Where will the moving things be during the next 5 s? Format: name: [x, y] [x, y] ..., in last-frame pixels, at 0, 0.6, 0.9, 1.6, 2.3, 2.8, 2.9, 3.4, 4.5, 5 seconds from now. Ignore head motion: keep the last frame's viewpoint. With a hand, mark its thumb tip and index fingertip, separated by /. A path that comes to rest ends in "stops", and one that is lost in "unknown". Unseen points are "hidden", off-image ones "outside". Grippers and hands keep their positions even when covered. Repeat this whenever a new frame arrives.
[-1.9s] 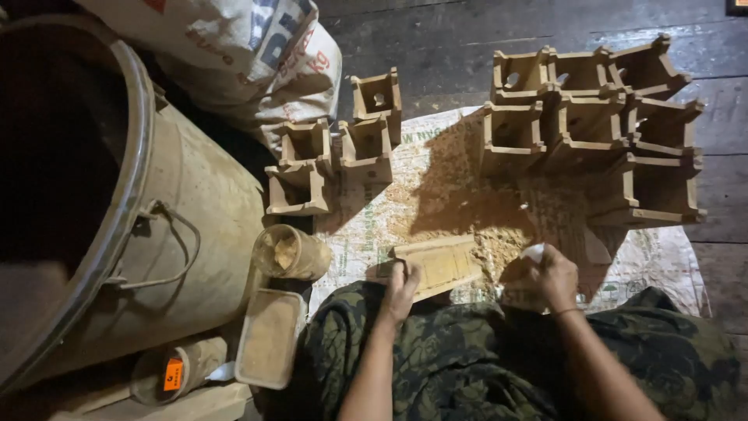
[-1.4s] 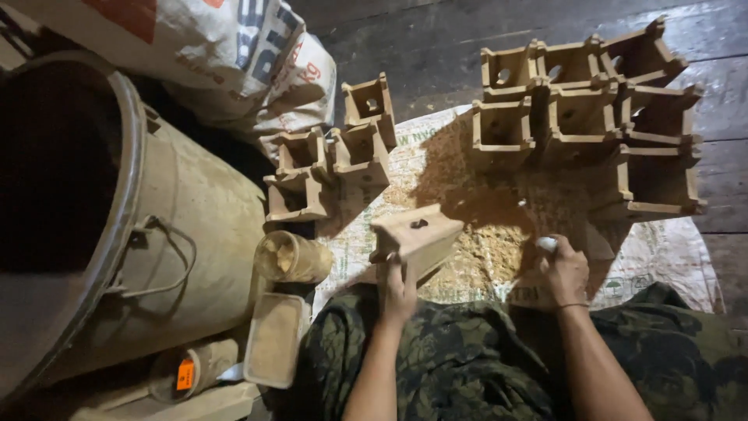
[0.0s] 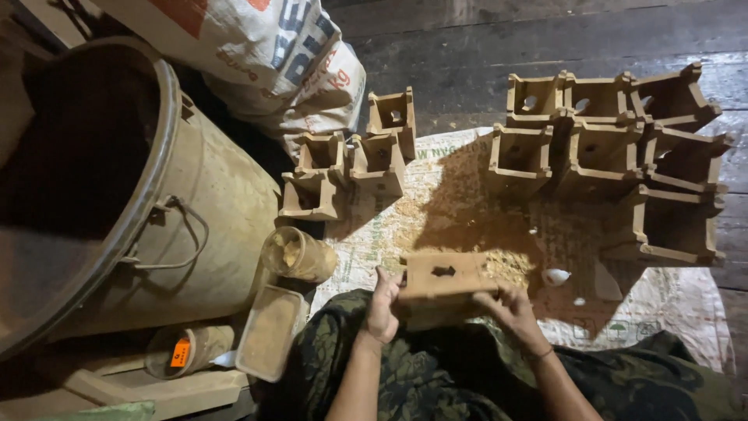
tapered wooden box with grooved sides: [444, 287] [448, 299] [446, 305] [417, 280] [414, 262] [413, 264] [414, 265] [416, 269] [425, 268] [425, 269]
left hand: [380, 269]/[418, 265] [430, 302]/[427, 283] [439, 312]/[437, 297] [391, 286]/[389, 282] [383, 256]/[388, 260] [386, 256]/[389, 262] [387, 257]/[390, 263] [387, 257]/[388, 267] [400, 263]/[400, 253] [398, 264]/[404, 267]
right hand: [476, 295]/[498, 309] [495, 310]/[499, 296] [450, 301]/[463, 268] [509, 261]/[510, 254] [483, 272]/[474, 262] [453, 281]/[452, 277] [453, 285]/[451, 279] [448, 293]/[445, 286] [454, 278]/[460, 274] [451, 268]/[461, 272]

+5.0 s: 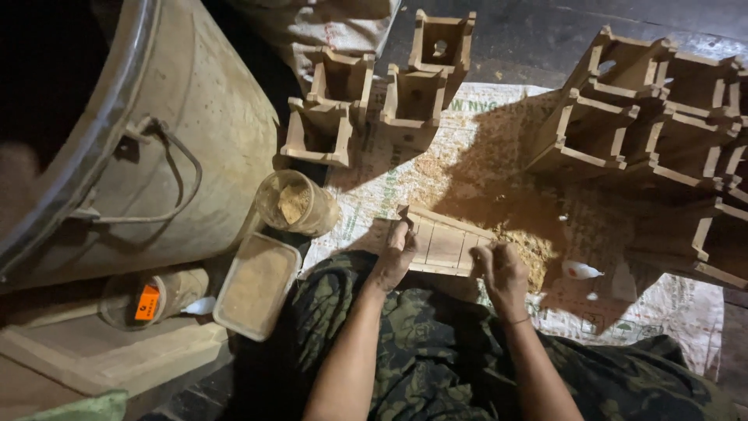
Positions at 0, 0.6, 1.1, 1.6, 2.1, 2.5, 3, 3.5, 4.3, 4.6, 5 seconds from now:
left hand: [417, 235]/[418, 236] [418, 230]/[422, 225] [413, 236]/[411, 222] [410, 232]/[413, 219] [409, 229]/[409, 217] [404, 225]/[410, 217] [404, 219]/[414, 217] [408, 225]/[416, 221] [406, 224]/[414, 219] [395, 224]/[401, 215] [401, 221]/[405, 215]
right hand: [475, 247]/[484, 253] [475, 269]/[481, 267] [498, 246]/[521, 243] [503, 261]/[505, 256] [465, 269]/[484, 257] [479, 257]/[504, 242] [455, 269]/[494, 233] [478, 267]/[496, 246] [486, 239]/[515, 231] [503, 268]/[518, 259] [506, 264]/[509, 266]

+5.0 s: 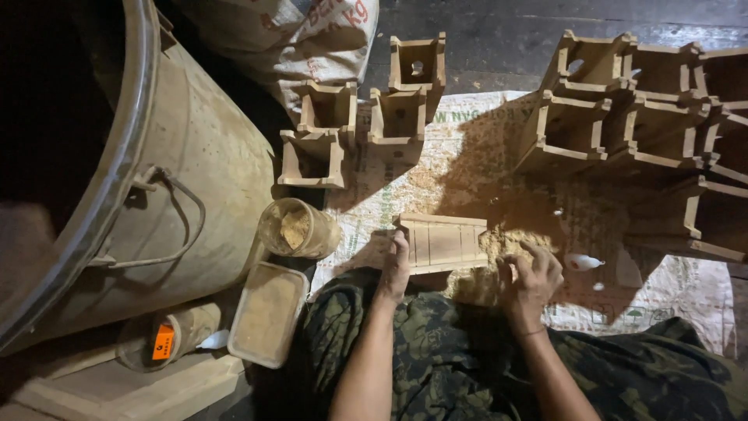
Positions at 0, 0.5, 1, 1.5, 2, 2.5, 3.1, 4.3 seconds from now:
left hand: [394, 233]/[399, 227] [399, 238]/[406, 253] [395, 249]/[405, 227] [391, 248]/[399, 227] [390, 250]/[399, 226] [396, 243]/[397, 230] [383, 248]/[392, 226] [392, 235]/[416, 221]
right hand: [503, 262]/[506, 264] [434, 282]/[441, 261] [512, 260]/[511, 253] [497, 260]/[497, 260] [432, 270]/[430, 260] [441, 273]/[454, 248] [507, 261]/[508, 256] [428, 275]/[413, 278]

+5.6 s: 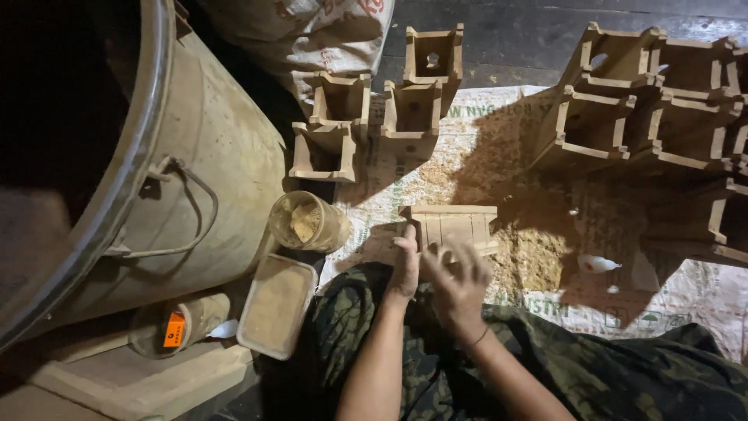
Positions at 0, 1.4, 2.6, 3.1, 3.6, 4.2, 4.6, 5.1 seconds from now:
left hand: [394, 241]/[410, 220] [393, 238]/[411, 209] [403, 244]/[417, 222] [404, 240]/[425, 214] [400, 243]/[416, 223] [419, 242]/[428, 213] [400, 246]/[413, 223] [389, 241]/[408, 220]
right hand: [434, 262]/[425, 262] [447, 275]/[423, 267] [441, 251]/[437, 254] [437, 282]/[419, 263] [452, 275]/[427, 256] [459, 277]/[432, 260] [488, 273]/[465, 261] [475, 260]/[503, 221]

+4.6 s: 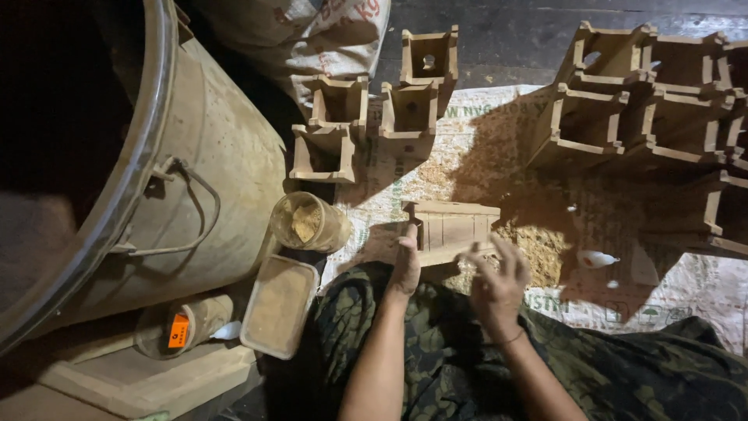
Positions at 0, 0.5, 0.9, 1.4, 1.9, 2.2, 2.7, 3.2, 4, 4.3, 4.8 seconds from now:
tapered wooden box with grooved sides: [452, 232] [449, 233] [456, 240] [465, 256] [465, 262] [462, 264] [443, 256] [469, 257] [478, 266] stops
left hand: [400, 245]/[413, 222] [389, 240]/[408, 219] [394, 241]/[412, 225] [406, 252]/[424, 232] [409, 256]/[425, 236] [415, 255]/[433, 240] [377, 259]/[397, 240] [404, 267]/[422, 246] [423, 266]/[441, 244] [422, 267]/[429, 248] [424, 271]/[430, 252]
right hand: [488, 269]/[464, 257] [474, 256]/[501, 217] [471, 265]/[505, 229] [470, 281]/[506, 245] [467, 287]/[510, 244] [501, 259]/[530, 241] [514, 266]/[506, 257] [517, 261]/[522, 262] [459, 307]/[452, 294] [450, 314]/[448, 297] [445, 321]/[447, 293]

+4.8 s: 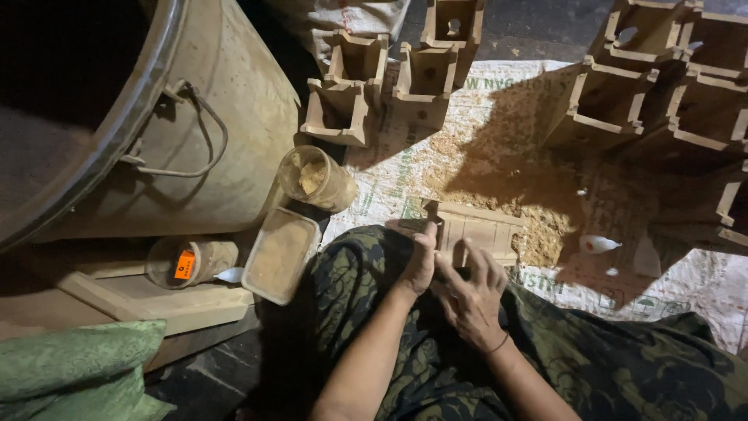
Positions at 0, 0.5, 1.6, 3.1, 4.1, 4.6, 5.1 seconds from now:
small white glue bottle: [597, 243] [597, 243] [597, 243] [597, 243] [597, 243] [596, 245] [511, 272]
left hand: [421, 235]/[431, 221] [414, 236]/[432, 217] [411, 237]/[432, 223] [424, 226]/[434, 206] [418, 224]/[438, 200] [417, 222]/[424, 204] [416, 224]/[409, 214]
right hand: [433, 283]/[439, 255] [456, 279]/[455, 263] [452, 283]/[447, 267] [476, 268]/[465, 265] [498, 279]/[501, 273] [584, 244]/[600, 255] [508, 282]/[522, 271]

